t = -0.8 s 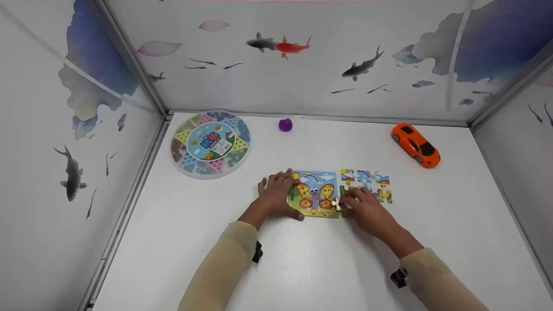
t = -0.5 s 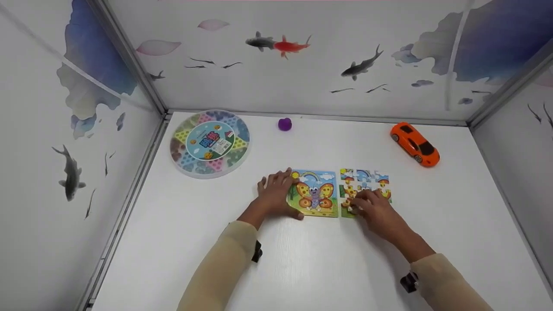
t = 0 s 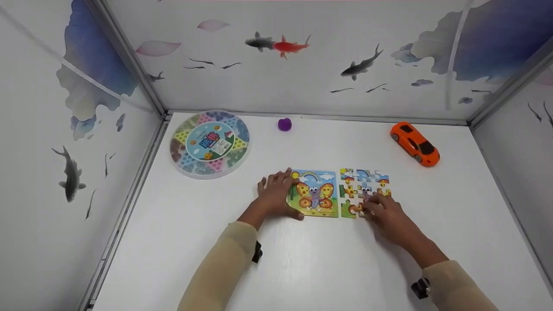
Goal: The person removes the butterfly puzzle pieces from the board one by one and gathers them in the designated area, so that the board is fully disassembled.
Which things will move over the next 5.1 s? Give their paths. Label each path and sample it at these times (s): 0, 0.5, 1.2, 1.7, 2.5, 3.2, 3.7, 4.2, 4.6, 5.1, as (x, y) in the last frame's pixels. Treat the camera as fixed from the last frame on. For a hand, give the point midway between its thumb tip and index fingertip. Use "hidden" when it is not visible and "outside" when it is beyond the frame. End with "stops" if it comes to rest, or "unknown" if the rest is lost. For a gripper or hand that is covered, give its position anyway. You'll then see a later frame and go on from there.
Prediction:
right hand: (366, 213) (367, 215) (369, 216) (369, 216) (366, 215) (356, 211) (329, 206) (322, 206) stops

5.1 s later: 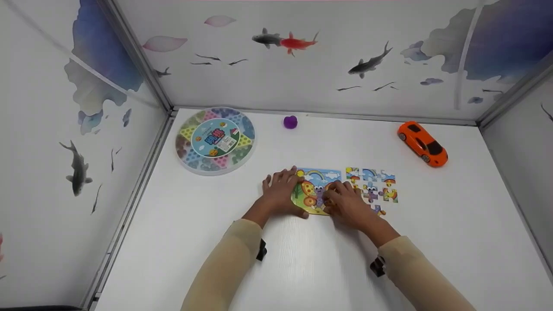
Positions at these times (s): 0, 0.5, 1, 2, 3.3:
orange and green butterfly puzzle piece: (328, 204) (328, 203) (328, 203) (331, 203) (370, 209)
right hand: (327, 205) (326, 204) (325, 206) (335, 203) (374, 209)

